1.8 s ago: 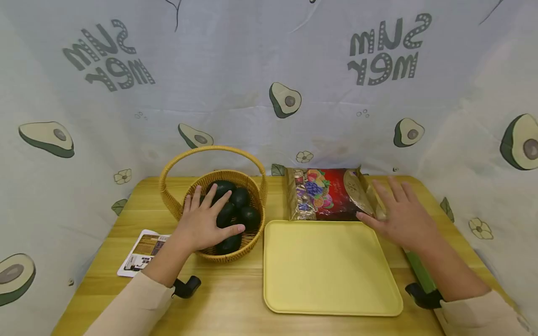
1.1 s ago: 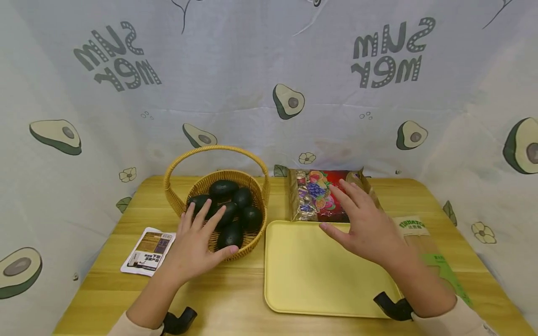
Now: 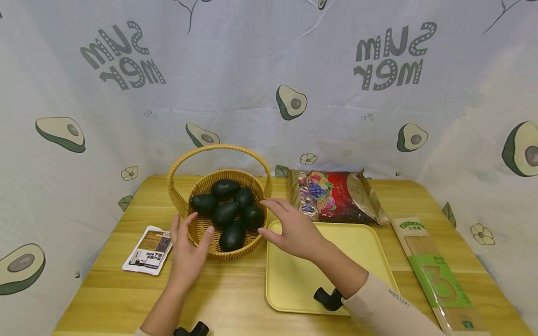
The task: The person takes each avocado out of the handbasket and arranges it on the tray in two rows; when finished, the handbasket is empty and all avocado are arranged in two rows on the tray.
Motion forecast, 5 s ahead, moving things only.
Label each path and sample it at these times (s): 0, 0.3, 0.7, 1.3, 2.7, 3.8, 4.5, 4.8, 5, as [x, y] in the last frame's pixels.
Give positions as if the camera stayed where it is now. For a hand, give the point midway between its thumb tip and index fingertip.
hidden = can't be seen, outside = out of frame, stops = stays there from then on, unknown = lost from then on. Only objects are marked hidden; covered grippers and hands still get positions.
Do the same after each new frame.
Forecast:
dark green avocado: [252, 217] [252, 217] [250, 215] [241, 217] [241, 212] [286, 212] [284, 221] [278, 230] [277, 231]
right hand: [269, 218] [260, 215] [256, 216] [245, 218] [246, 210] [300, 202] [290, 220] [283, 228] [283, 229]

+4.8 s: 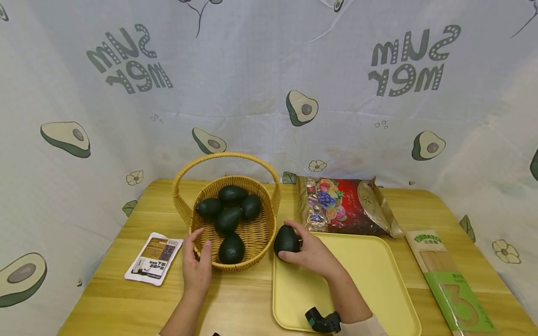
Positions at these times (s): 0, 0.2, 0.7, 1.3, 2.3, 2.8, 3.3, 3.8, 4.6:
right hand: [292, 238] [291, 240] [295, 241] [294, 237] [297, 237] [298, 229] [257, 234] [235, 237] [231, 242]

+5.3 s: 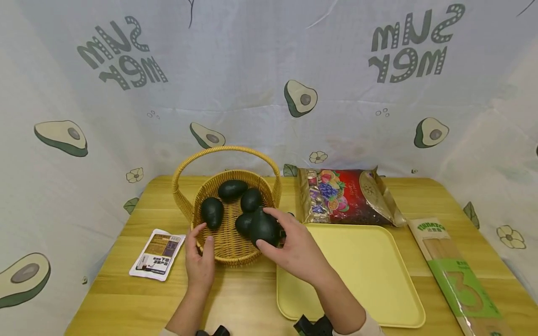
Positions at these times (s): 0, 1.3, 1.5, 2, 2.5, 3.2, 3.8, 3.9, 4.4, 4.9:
dark green avocado: [264, 229] [345, 240] stops
dark green avocado: [245, 224] [245, 224] [245, 224] [245, 224] [245, 224] [245, 224] [249, 228] [248, 227] [238, 232] [231, 234]
right hand: [269, 227] [350, 232] [350, 231] [348, 229] [355, 225] [313, 232] [258, 224] [252, 224] [243, 235] [236, 236]

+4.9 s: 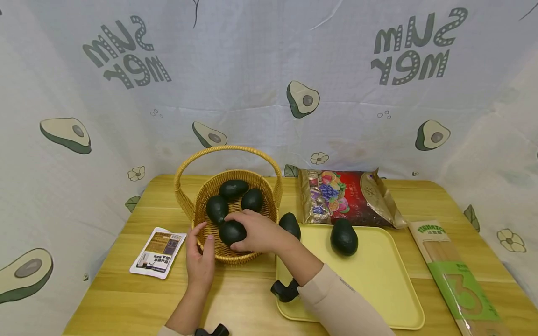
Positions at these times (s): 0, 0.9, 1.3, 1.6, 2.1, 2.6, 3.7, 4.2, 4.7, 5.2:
dark green avocado: [233, 232] [276, 226] [314, 224] [340, 223] [385, 229] [388, 239] stops
right hand: [236, 235] [278, 225] [318, 222] [345, 217] [390, 220] [393, 232] stops

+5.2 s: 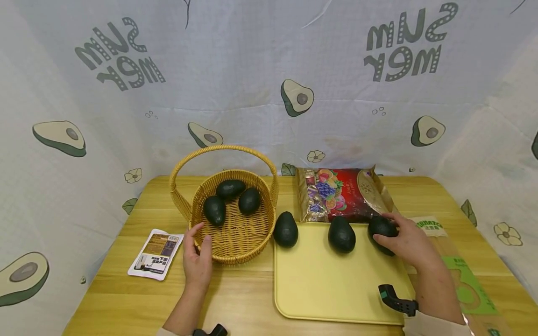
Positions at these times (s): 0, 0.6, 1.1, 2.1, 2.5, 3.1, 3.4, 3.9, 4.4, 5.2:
dark green avocado: [214, 210] [214, 210] [214, 210] [214, 210] [214, 210] [212, 208] [209, 208] [209, 207] [212, 192] [250, 219]
right hand: [388, 226] [392, 224] [396, 208] [282, 252] [242, 238] [220, 207] [215, 206] [214, 205] [217, 189] [256, 215]

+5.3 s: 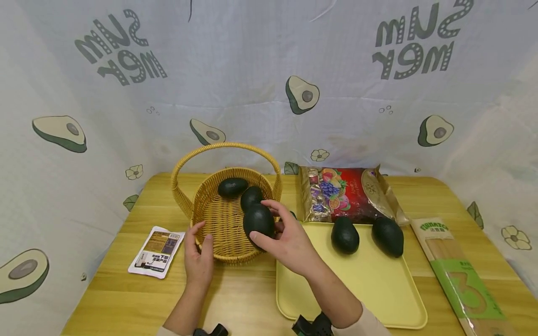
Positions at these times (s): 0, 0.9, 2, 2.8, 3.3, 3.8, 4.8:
dark green avocado: [259, 225] [286, 252] [289, 267] [289, 287] [289, 290] stops
right hand: [266, 220] [294, 247] [295, 259] [297, 276] [299, 279] [299, 280] [299, 267]

